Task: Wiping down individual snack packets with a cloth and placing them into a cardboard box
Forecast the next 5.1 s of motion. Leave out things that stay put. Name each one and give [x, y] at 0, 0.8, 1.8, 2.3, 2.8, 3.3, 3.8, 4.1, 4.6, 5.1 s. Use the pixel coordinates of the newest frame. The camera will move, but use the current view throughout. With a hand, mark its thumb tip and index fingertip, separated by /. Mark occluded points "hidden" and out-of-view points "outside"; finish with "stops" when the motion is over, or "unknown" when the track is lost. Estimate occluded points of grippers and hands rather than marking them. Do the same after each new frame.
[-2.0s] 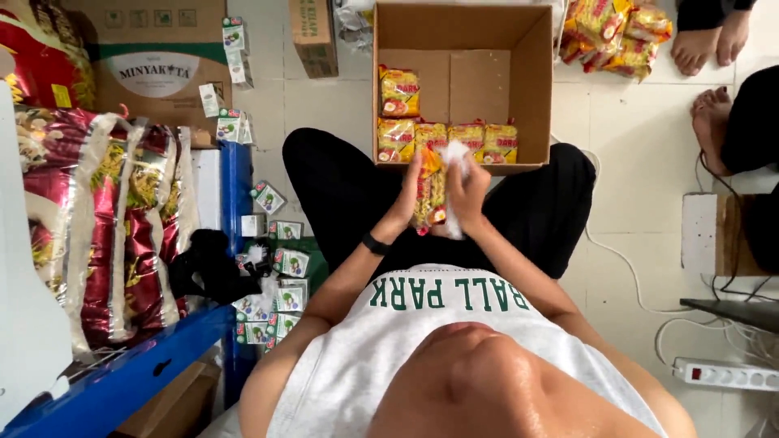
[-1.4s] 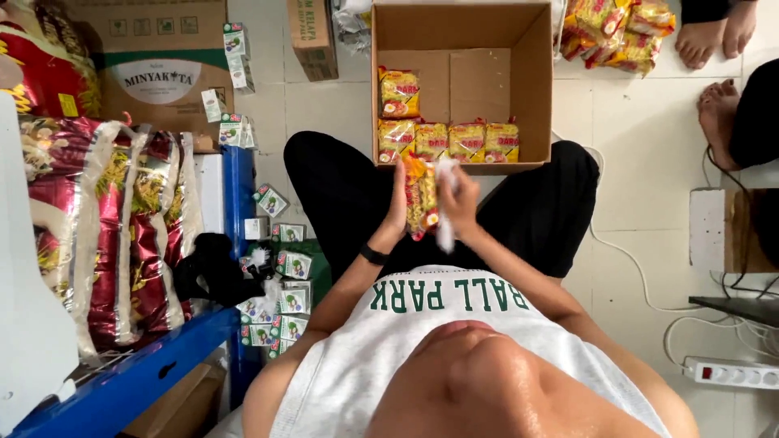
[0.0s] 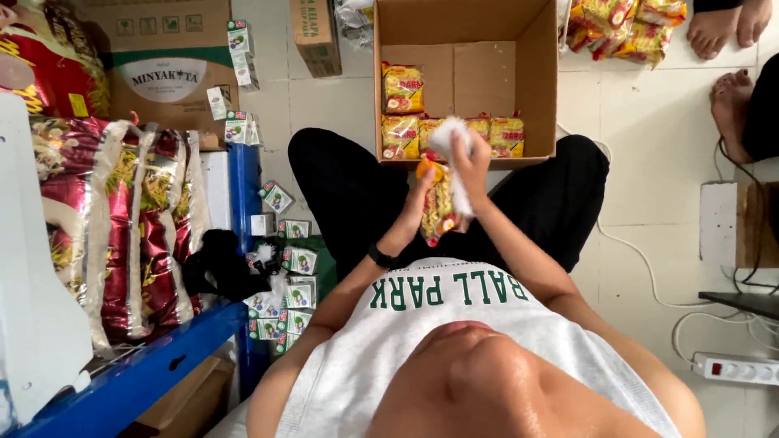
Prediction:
yellow snack packet: [436, 202] [425, 187] [429, 190] [437, 195] [433, 199] [426, 196] [426, 199] [423, 183] stops
fluffy white cloth: [454, 156] [445, 185] [448, 177] [464, 165] [450, 178] [440, 183] [438, 182] [445, 184] [454, 174] [453, 172]
left hand: [437, 163]/[440, 158] [415, 145]/[428, 145] [418, 147]/[438, 151] [430, 148]/[449, 149] [424, 150]/[443, 147] [417, 151]/[436, 150] [429, 156]/[442, 156] [409, 141]/[428, 139] [430, 152]/[443, 152] [424, 149]/[441, 151]
right hand: [450, 134]/[452, 148] [440, 168]/[447, 178] [441, 158]/[448, 165] [463, 146]/[473, 164] [444, 162]/[456, 178] [434, 175]/[447, 186] [434, 172]/[447, 180] [441, 169]/[449, 177] [443, 160]/[448, 170] [447, 158]/[453, 172]

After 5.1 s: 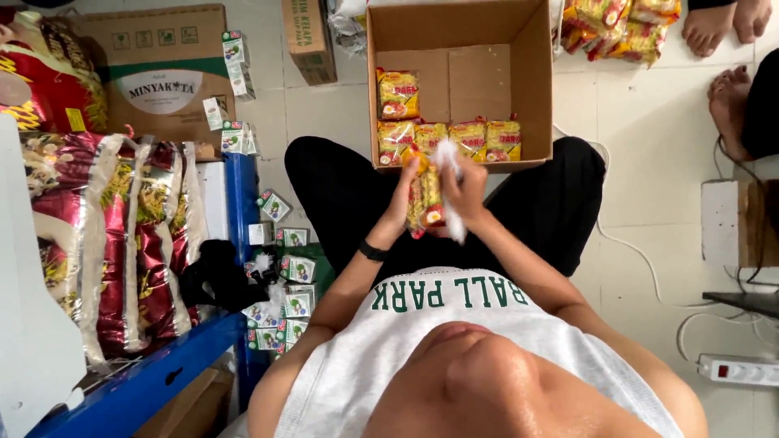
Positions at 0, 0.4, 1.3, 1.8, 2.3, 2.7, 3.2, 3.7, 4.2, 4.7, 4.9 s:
yellow snack packet: [425, 195] [429, 202] [414, 178] [415, 182] [412, 179] [418, 174] [418, 100] [426, 107] [417, 102] [419, 106] [427, 105]
fluffy white cloth: [449, 180] [440, 164] [425, 182] [423, 184] [424, 179] [440, 172] [450, 91] [453, 86] [447, 95] [448, 98] [455, 87]
left hand: [420, 157]/[437, 159] [419, 160]/[437, 162] [397, 143]/[418, 150] [402, 146]/[419, 153] [404, 146]/[414, 153] [412, 139]/[425, 145] [407, 69]/[418, 74] [404, 85]/[409, 92] [431, 93]/[404, 89] [431, 100]/[399, 90] [437, 109]/[406, 92]
right hand: [443, 166]/[450, 179] [434, 152]/[443, 165] [421, 182]/[427, 185] [421, 185]/[427, 188] [422, 182]/[427, 183] [433, 157]/[439, 164] [441, 82]/[443, 79] [436, 91]/[441, 85] [436, 104]/[440, 97] [436, 103]/[441, 98] [448, 101]/[443, 98]

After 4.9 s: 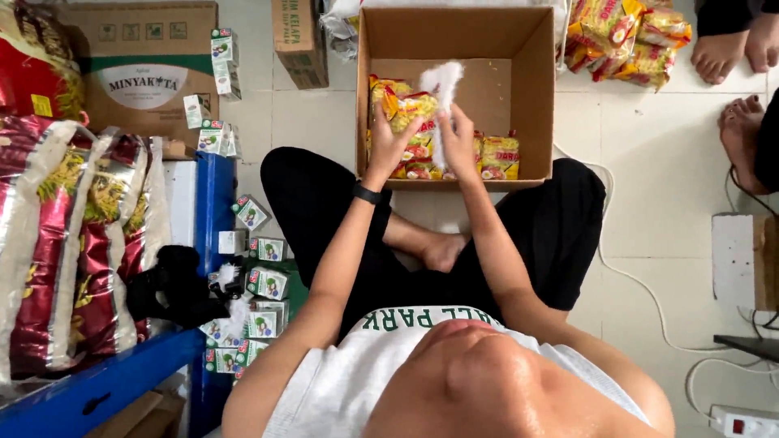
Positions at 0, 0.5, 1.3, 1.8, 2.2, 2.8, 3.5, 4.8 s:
yellow snack packet: [411, 114] [423, 116] [412, 125] [411, 132] [402, 127] [406, 132] [413, 133] [392, 129]
fluffy white cloth: [443, 97] [451, 95] [447, 109] [442, 110] [431, 114] [431, 109] [448, 101] [423, 127]
left hand: [421, 118]/[389, 100] [436, 119]/[401, 99] [421, 107]/[382, 103] [418, 104]/[395, 108] [391, 103]/[403, 108] [399, 98]/[409, 119] [400, 104]/[414, 113] [380, 103]/[397, 106]
right hand: [436, 112]/[430, 109] [446, 111]/[450, 92] [443, 116]/[436, 116] [442, 119]/[432, 128] [434, 121]/[428, 134] [434, 122]/[433, 137] [445, 118]/[441, 134] [437, 137]/[441, 149]

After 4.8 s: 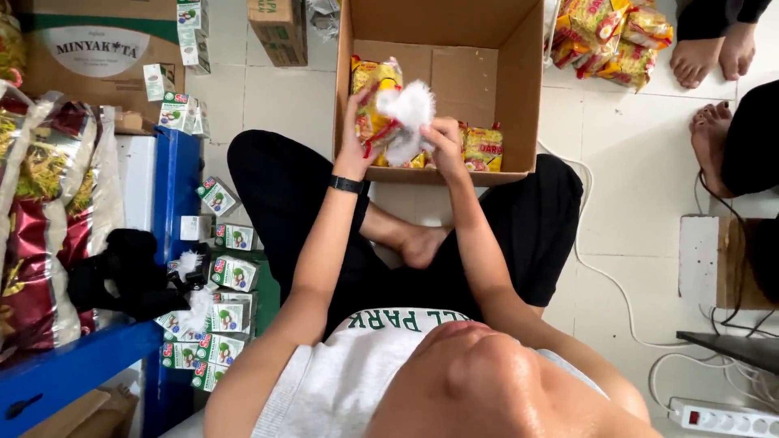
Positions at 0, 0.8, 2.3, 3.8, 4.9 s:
yellow snack packet: [375, 114] [395, 125] [396, 123] [400, 123] [374, 104]
fluffy white cloth: [408, 114] [423, 94] [427, 91] [434, 88] [402, 117]
left hand: [363, 84]/[381, 90] [390, 82]/[401, 98] [393, 88]/[403, 102] [382, 92]/[396, 100] [347, 89]/[372, 88]
right hand: [422, 126]/[425, 139] [430, 113]/[429, 128] [431, 109]/[427, 124] [432, 109]/[433, 128] [405, 142]/[409, 155]

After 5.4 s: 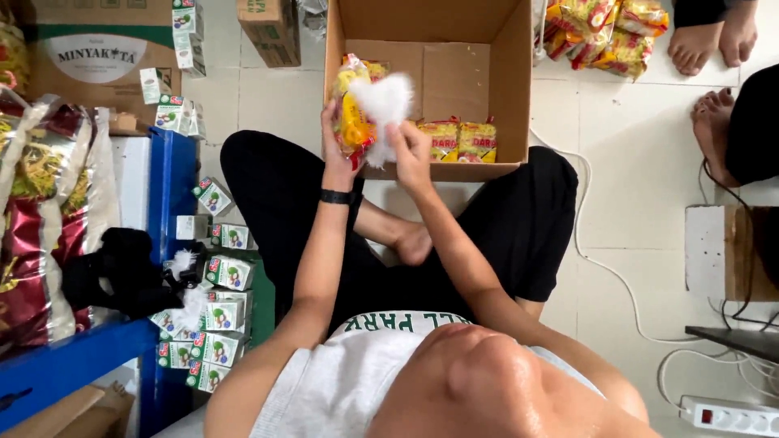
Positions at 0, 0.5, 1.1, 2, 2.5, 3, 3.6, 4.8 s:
yellow snack packet: [353, 112] [345, 111] [352, 105] [358, 104] [362, 103] [370, 58] [329, 103] [329, 101]
fluffy white cloth: [385, 107] [363, 136] [361, 129] [371, 129] [366, 129] [387, 116] [369, 133] [381, 138]
left hand: [326, 98]/[355, 94] [321, 98]/[356, 88] [327, 103]/[357, 96] [337, 97]/[365, 96] [338, 92]/[368, 89] [345, 47]/[377, 42] [291, 81]/[330, 74] [299, 86]/[319, 80]
right hand: [386, 128]/[385, 145] [369, 159]/[369, 171] [362, 160]/[361, 168] [384, 144]/[387, 158] [371, 149]/[376, 164] [397, 142]/[411, 158] [372, 168]/[382, 177] [385, 166]/[398, 182]

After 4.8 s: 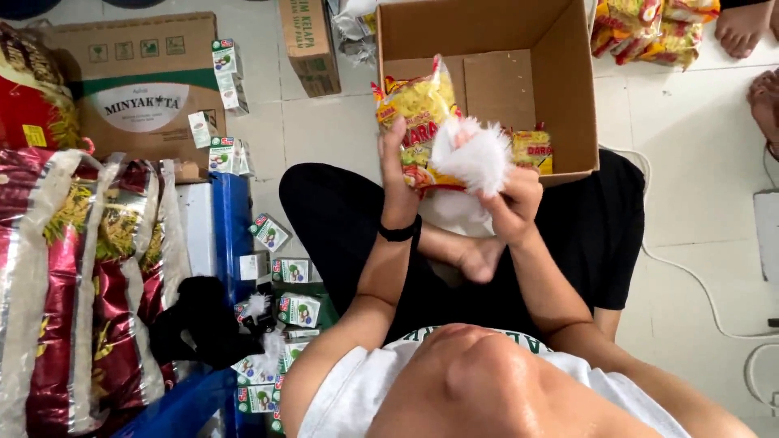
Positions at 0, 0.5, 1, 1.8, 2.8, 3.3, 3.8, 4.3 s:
yellow snack packet: [420, 128] [425, 126] [430, 131] [439, 135] [448, 136] [454, 140] [457, 143] [466, 149]
fluffy white cloth: [471, 158] [495, 146] [499, 139] [501, 142] [487, 152] [496, 151] [505, 143] [516, 129]
left hand: [399, 118]/[401, 107] [404, 114]/[386, 107] [413, 113]/[390, 111] [407, 120]/[393, 112] [415, 121]/[425, 114] [430, 115]/[423, 116] [433, 117]/[425, 115] [447, 120]/[440, 116]
right hand: [480, 188]/[490, 201] [503, 168]/[511, 189] [503, 163]/[513, 188] [503, 168]/[510, 192] [496, 179]/[503, 196] [504, 176]/[510, 195] [511, 167]/[514, 189] [518, 159]/[522, 183]

